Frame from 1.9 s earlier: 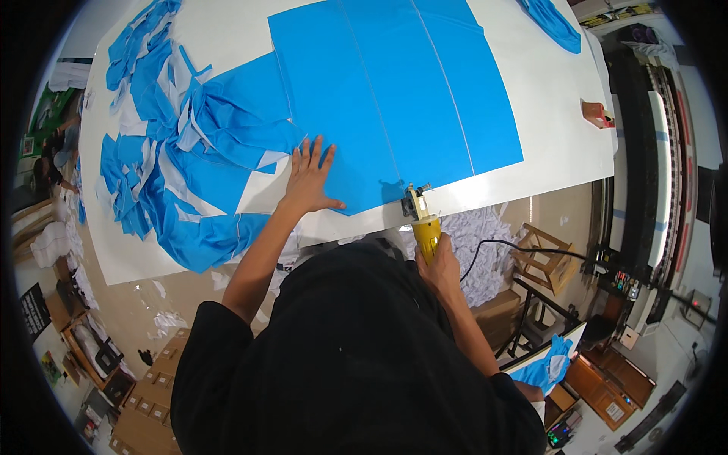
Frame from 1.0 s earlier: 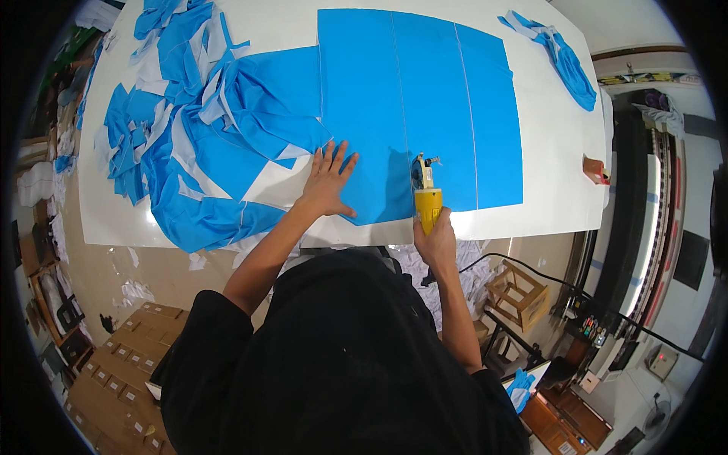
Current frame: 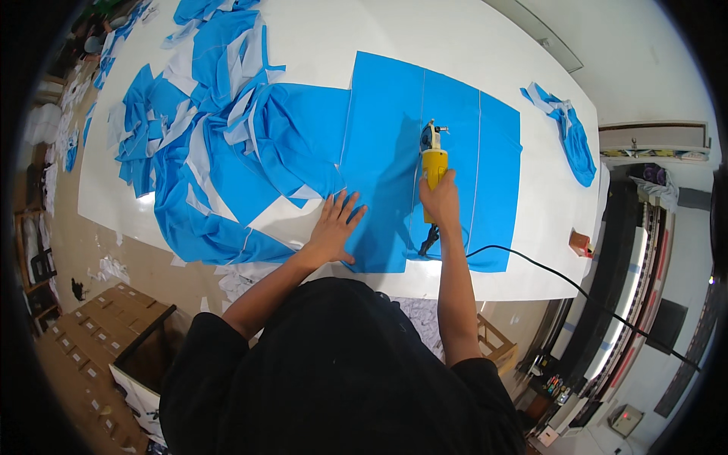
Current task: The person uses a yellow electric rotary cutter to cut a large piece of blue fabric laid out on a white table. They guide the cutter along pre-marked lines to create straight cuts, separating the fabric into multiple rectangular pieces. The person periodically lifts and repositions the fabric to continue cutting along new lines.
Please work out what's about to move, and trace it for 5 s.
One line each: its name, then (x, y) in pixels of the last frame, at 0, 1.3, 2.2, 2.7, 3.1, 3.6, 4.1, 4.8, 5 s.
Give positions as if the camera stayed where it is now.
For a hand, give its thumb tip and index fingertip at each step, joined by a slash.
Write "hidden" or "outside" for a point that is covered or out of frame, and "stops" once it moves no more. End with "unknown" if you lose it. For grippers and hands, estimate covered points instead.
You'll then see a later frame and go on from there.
yellow electric rotary cutter: (433, 159) (446, 74) (476, 290) (428, 318) (428, 306) (433, 290) (450, 248) (469, 175) (474, 156)
blue fabric strip: (381, 154) (385, 145) (314, 152) stops
blue fabric strip: (455, 154) (455, 154) (415, 163) stops
left hand: (352, 263)/(366, 208) (391, 231)/(398, 183) (374, 232)/(396, 181) (363, 253)/(385, 195) (362, 254)/(382, 194) unknown
right hand: (424, 179)/(442, 180) (437, 82)/(459, 86) (465, 304)/(476, 303) (417, 334)/(433, 331) (416, 321)/(432, 320) (419, 307)/(435, 307) (437, 264)/(453, 265) (459, 190)/(472, 195) (463, 172)/(477, 176)

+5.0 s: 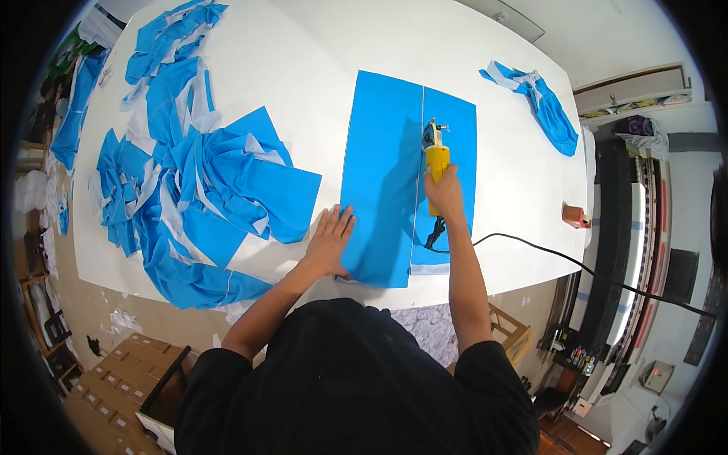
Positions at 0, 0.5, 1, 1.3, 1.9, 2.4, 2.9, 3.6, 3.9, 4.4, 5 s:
yellow electric rotary cutter: (437, 155) (439, 116) (448, 89) (504, 144) (521, 238) (509, 227) (482, 218) (469, 255) (489, 251) (504, 261) (516, 247)
blue fabric strip: (383, 174) (383, 174) (383, 174) (331, 185) (382, 186) (264, 192) (302, 158) (139, 48) (174, 30) hidden hidden
blue fabric strip: (457, 177) (457, 177) (457, 177) (457, 177) (447, 184) (299, 194) (312, 144) (150, 37) (187, 21) hidden hidden
bunch of blue and white fabric pieces: (230, 176) (230, 176) (230, 176) (230, 176) (230, 176) (243, 185) (311, 155) (155, 43) (180, 27) stops
large blue fabric sheet: (546, 109) (546, 109) (546, 109) (546, 109) (546, 109) (546, 109) (546, 109) (546, 109) (546, 109) (546, 109) (522, 98)
left hand: (347, 277)/(352, 218) (347, 278)/(354, 219) (342, 275)/(349, 216) (312, 264)/(301, 212) (427, 221)/(416, 200) (246, 167)/(220, 155) (317, 175)/(297, 163) (152, 45)/(134, 49) (269, 144)/(261, 132) (456, 112)/(458, 97) (414, 91)/(413, 72)
right hand: (428, 174)/(445, 174) (430, 131)/(449, 132) (442, 96)/(459, 102) (501, 155)/(510, 163) (521, 248)/(522, 249) (511, 236)/(509, 240) (482, 230)/(482, 234) (460, 260)/(460, 263) (485, 250)/(480, 256) (511, 262)/(504, 269) (524, 246)/(520, 257)

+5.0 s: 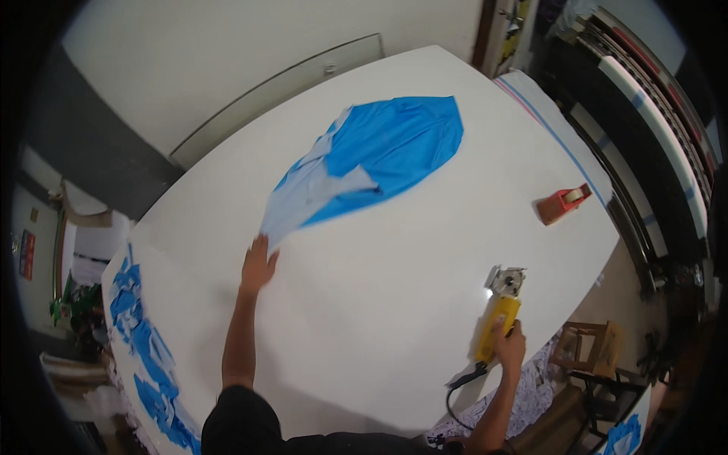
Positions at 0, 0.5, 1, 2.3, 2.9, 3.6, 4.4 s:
yellow electric rotary cutter: (503, 312) (498, 326) stops
large blue fabric sheet: (370, 157) (199, 308) (241, 350) (193, 289) (166, 291) (273, 291) (275, 286)
left hand: (275, 254)/(264, 237) (246, 395)/(241, 392) (281, 364)/(272, 359) (68, 308)/(68, 302) (94, 350)/(89, 342) (211, 370)/(199, 356) (219, 373)/(200, 359)
right hand: (499, 321)/(508, 327) (282, 337)/(281, 322) (308, 404)/(313, 393) (435, 139)/(435, 128) (562, 152)/(556, 129) (446, 286)/(439, 259) (340, 314)/(342, 311)

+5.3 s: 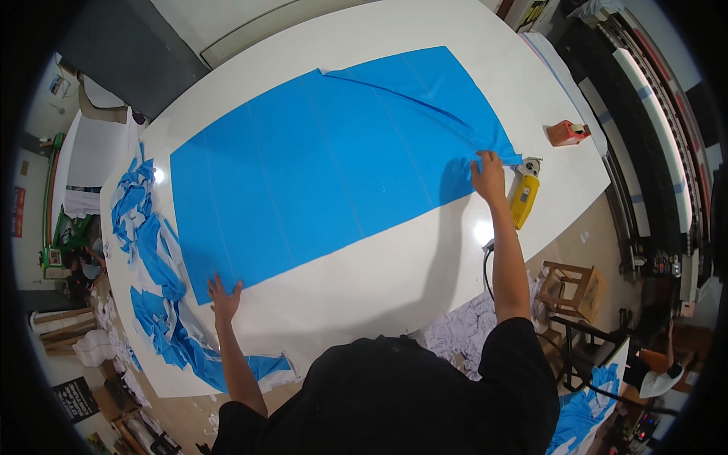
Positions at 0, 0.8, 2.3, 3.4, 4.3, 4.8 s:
yellow electric rotary cutter: (526, 193) (526, 193) (495, 257) (258, 367) (246, 335) (232, 294)
large blue fabric sheet: (336, 159) (357, 166) (325, 171) stops
left hand: (241, 283)/(214, 273) (255, 314)/(222, 300) (262, 315)/(239, 305) (246, 311)/(225, 280) stops
right hand: (474, 163)/(480, 153) (466, 82)/(470, 70) (506, 253)/(493, 253) (298, 367)/(310, 353) (288, 336)/(299, 322) (271, 300)/(282, 283)

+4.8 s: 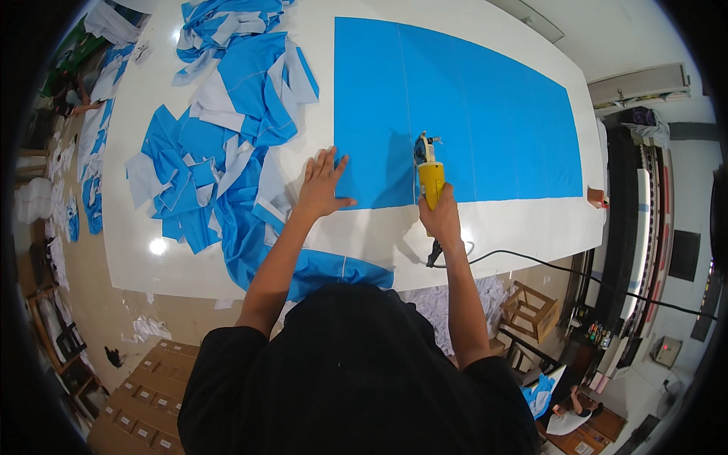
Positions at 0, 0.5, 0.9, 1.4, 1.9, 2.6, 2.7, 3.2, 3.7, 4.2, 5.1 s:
yellow electric rotary cutter: (430, 172) (427, 131) (425, 101) (421, 66) (413, 39) (483, 150) (489, 192) (479, 255) (479, 228) (479, 220) (480, 161)
left hand: (354, 204)/(346, 158) (354, 206)/(346, 158) (353, 206)/(347, 159) (353, 207)/(347, 158) (354, 209)/(346, 159) (349, 206)/(341, 158) (346, 204)/(338, 157) (401, 195)/(395, 146) (402, 199)/(401, 147) (402, 201)/(401, 151) unknown
right hand: (424, 198)/(442, 187) (422, 154)/(438, 148) (420, 121)/(438, 116) (415, 81)/(433, 79) (408, 52)/(427, 50) (485, 169)/(500, 160) (490, 212)/(505, 201) (483, 275)/(498, 263) (483, 251)/(496, 240) (483, 242)/(497, 230) (483, 182)/(496, 174)

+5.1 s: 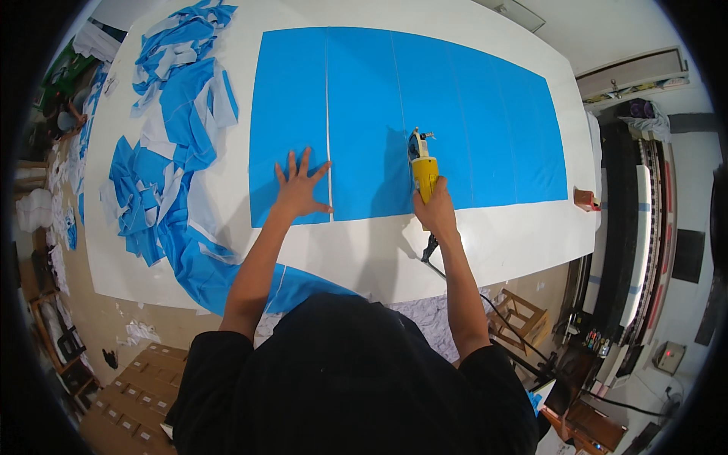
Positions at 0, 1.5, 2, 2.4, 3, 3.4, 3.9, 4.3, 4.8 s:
yellow electric rotary cutter: (423, 167) (413, 61) (407, 36) (442, 74) (491, 245) (486, 237) (486, 229) (487, 209) (486, 183)
right hand: (419, 192)/(437, 182) (407, 78)/(426, 73) (400, 48)/(419, 42) (439, 93)/(455, 89) (488, 266)/(502, 252) (481, 260)/(495, 245) (482, 251)/(496, 238) (483, 231)/(495, 221) (481, 206)/(494, 195)

